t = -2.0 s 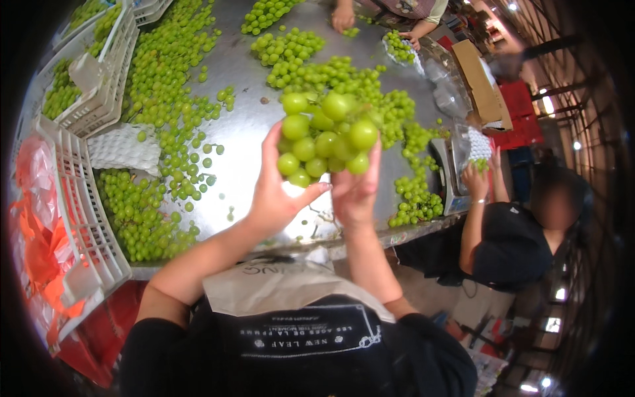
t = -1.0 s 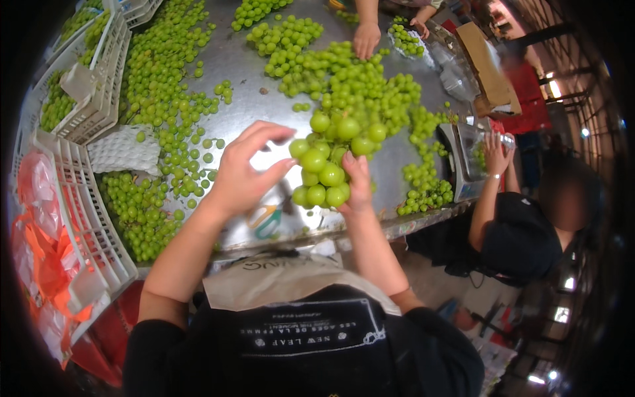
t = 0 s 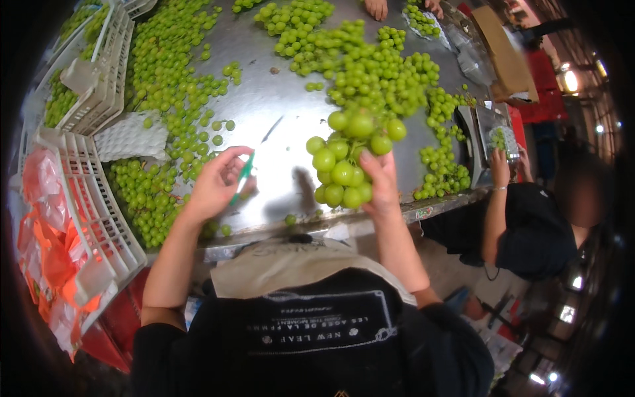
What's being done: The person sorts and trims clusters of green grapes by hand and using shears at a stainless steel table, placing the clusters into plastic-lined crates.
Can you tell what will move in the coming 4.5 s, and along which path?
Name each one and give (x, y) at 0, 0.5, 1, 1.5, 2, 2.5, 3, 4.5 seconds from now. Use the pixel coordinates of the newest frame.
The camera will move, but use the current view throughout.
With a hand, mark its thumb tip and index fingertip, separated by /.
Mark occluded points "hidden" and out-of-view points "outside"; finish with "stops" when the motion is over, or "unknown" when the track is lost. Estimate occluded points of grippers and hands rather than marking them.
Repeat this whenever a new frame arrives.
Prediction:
small green grape bunch: (350, 157) (346, 163) (337, 168) (343, 178) (376, 153) (417, 137) hidden hidden
green and yellow scissors: (246, 169) (252, 178) (255, 176) (237, 168) (279, 190) (284, 192) (269, 199) (269, 199)
left hand: (256, 187)/(259, 159) (241, 195)/(258, 161) (240, 194)/(261, 162) (231, 182)/(245, 147) (274, 198)/(276, 182) (284, 209)/(279, 189) (196, 215)/(179, 173) (55, 309)/(55, 308)
right hand: (360, 154)/(367, 124) (352, 160)/(352, 128) (344, 165)/(347, 127) (359, 173)/(340, 138) (392, 147)/(387, 131) (431, 130)/(435, 132) (414, 130)/(420, 123) (270, 122)/(260, 99)

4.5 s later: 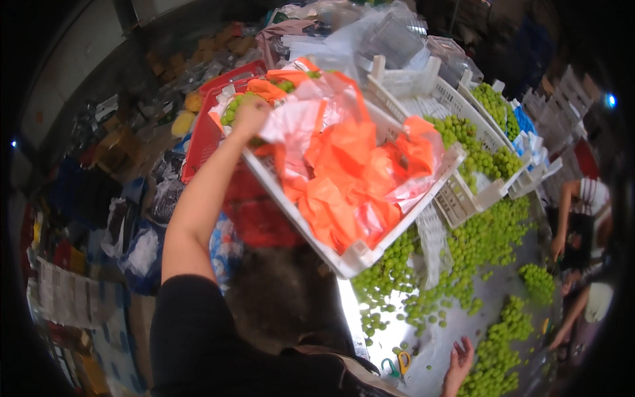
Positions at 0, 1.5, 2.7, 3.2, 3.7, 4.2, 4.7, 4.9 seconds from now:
green and yellow scissors: (399, 367) (399, 367) (399, 367) (399, 367) (399, 367) (399, 367) (385, 366) (394, 351)
large green grape bunch: (238, 109) (280, 140) (307, 124) (419, 104) (489, 360) (461, 384) (452, 381) (451, 372)
orange and clear plastic bag: (303, 114) (326, 100) (326, 100) hidden hidden hidden hidden hidden
left hand: (268, 111)/(266, 110) (277, 148)/(262, 120) (304, 91)/(300, 100) (429, 50)/(417, 59) (465, 364)/(466, 356) (412, 369)/(417, 366) (384, 359)/(396, 361) (386, 351)/(400, 345)
right hand: (454, 352)/(467, 339) (446, 352)/(456, 340) (437, 360)/(448, 349) (444, 345)/(456, 331) (487, 359)/(472, 326) outside/(468, 373) outside/(460, 371) (463, 385)/(458, 363)

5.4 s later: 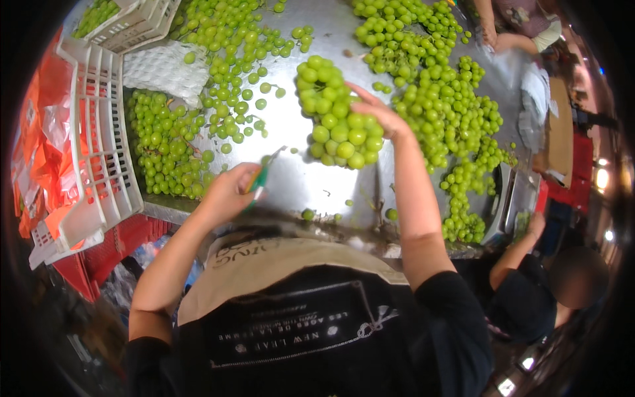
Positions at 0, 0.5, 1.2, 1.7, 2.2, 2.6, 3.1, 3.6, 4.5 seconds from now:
green and yellow scissors: (260, 177) (267, 158) (267, 158) (282, 166) (274, 159) (262, 183) (287, 171) (325, 170) (333, 152)
large green grape bunch: (335, 113) (349, 111) (346, 112) (331, 116) (324, 113) (353, 107) (340, 110) (341, 109) (335, 103)
left hand: (261, 193)/(259, 172) (333, 173)/(323, 167) (270, 121)/(296, 147) (273, 171)/(273, 161) (262, 165)/(270, 143) (259, 188)/(272, 164) (285, 192)/(288, 161) (330, 180)/(322, 159) (341, 152)/(333, 159)
right hand: (350, 107)/(348, 83) (360, 117)/(375, 93) (353, 122)/(370, 96) (348, 132)/(355, 96) (330, 126)/(344, 92) (365, 92)/(356, 77) (361, 109)/(368, 84) (370, 135)/(370, 97) (362, 138)/(367, 98)

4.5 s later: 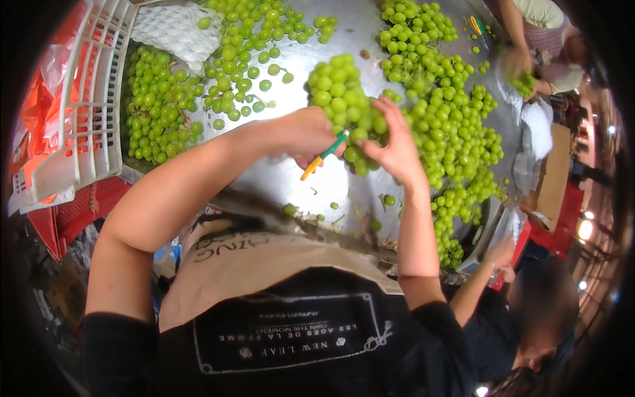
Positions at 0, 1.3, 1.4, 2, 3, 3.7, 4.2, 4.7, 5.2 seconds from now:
green and yellow scissors: (331, 149) (333, 144) (332, 146) (336, 149) (337, 152) (332, 153) (329, 160) (287, 167) (267, 157)
large green grape bunch: (343, 99) (354, 92) (354, 92) (354, 92) (354, 92) (354, 92) (354, 92) (354, 92) (340, 82)
green grape bunch section: hidden hidden hidden hidden hidden hidden (387, 132) (385, 143) (378, 158)
left hand: (339, 151)/(329, 157) (351, 135)/(339, 143) (350, 134)/(341, 141) (348, 133)/(351, 140) (337, 139)/(326, 157) (324, 153)/(330, 158) (330, 159)/(324, 169) (269, 180)/(262, 168) (253, 173)/(247, 159)
right hand: (362, 142)/(376, 102) (316, 159)/(343, 116) (322, 158)/(340, 119) (326, 163)/(340, 125) (328, 167)/(341, 127) (328, 170)/(335, 132) (326, 180)/(330, 133) (388, 144)/(417, 118) (311, 106)/(358, 70)

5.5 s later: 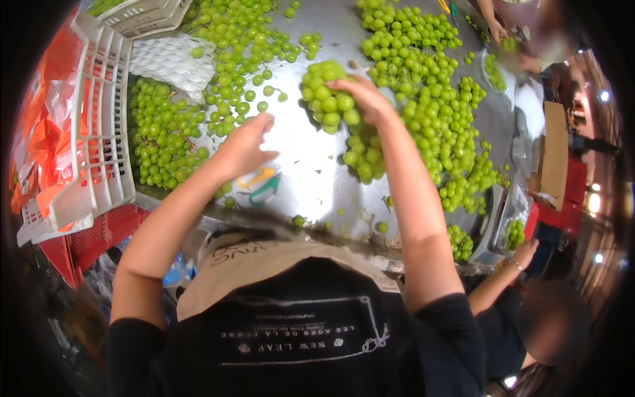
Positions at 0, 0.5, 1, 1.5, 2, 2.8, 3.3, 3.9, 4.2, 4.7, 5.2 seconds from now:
green and yellow scissors: (262, 185) (262, 185) (262, 185) (262, 185) (262, 185) (262, 185) (262, 185) (268, 184) (240, 151) (258, 139) (231, 201)
large green grape bunch: (327, 95) (294, 97) (279, 152) (298, 176) (306, 162) (308, 214) (343, 166) (391, 151) (385, 168) (369, 199) (365, 213)
left hand: (274, 154)/(270, 122) (285, 135)/(300, 55) (275, 156)/(301, 120) (254, 165)/(311, 135) (254, 156)/(313, 136) (265, 167)/(319, 150) (292, 114)/(330, 159) (256, 187)/(256, 175) (237, 172)/(243, 137) (204, 145)/(260, 109) (208, 240)/(241, 194)
right hand: (328, 83)/(336, 82) (395, 72)/(311, 107) (348, 129)/(353, 80) (323, 170)/(335, 96) (344, 141)/(376, 107) (361, 132)/(367, 125) (403, 143)/(329, 106) (427, 142)/(383, 108) (398, 139)/(363, 118) (373, 162)/(344, 129) (354, 188)/(342, 138)

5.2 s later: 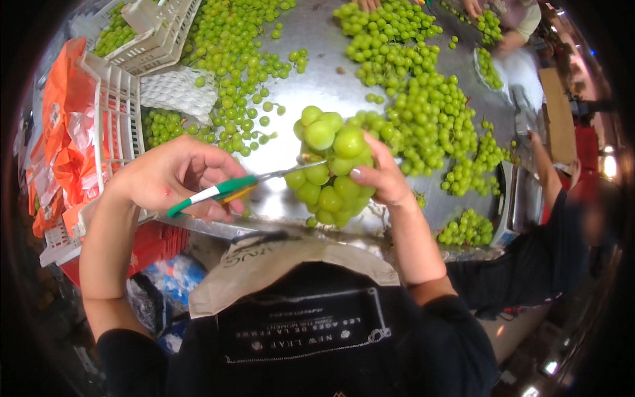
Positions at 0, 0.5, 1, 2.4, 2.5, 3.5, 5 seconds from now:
green and yellow scissors: (236, 188) (236, 193) (245, 204) hidden hidden (272, 194) hidden
large green grape bunch: (330, 166) (324, 177) (323, 180) (368, 115) (367, 115) (314, 106) (358, 116)
left hand: (220, 225)/(247, 186) (213, 219)/(247, 191) (223, 226)/(254, 207) (316, 157)/(320, 127) (318, 158)/(319, 122) (255, 91)/(318, 86) (343, 156)/(342, 133)
right hand: (348, 173)/(332, 132) (337, 189)/(318, 140) (336, 191)/(317, 142) (417, 110)/(371, 91) (418, 110)/(372, 90) (378, 114)/(368, 90) (389, 124)/(358, 102)

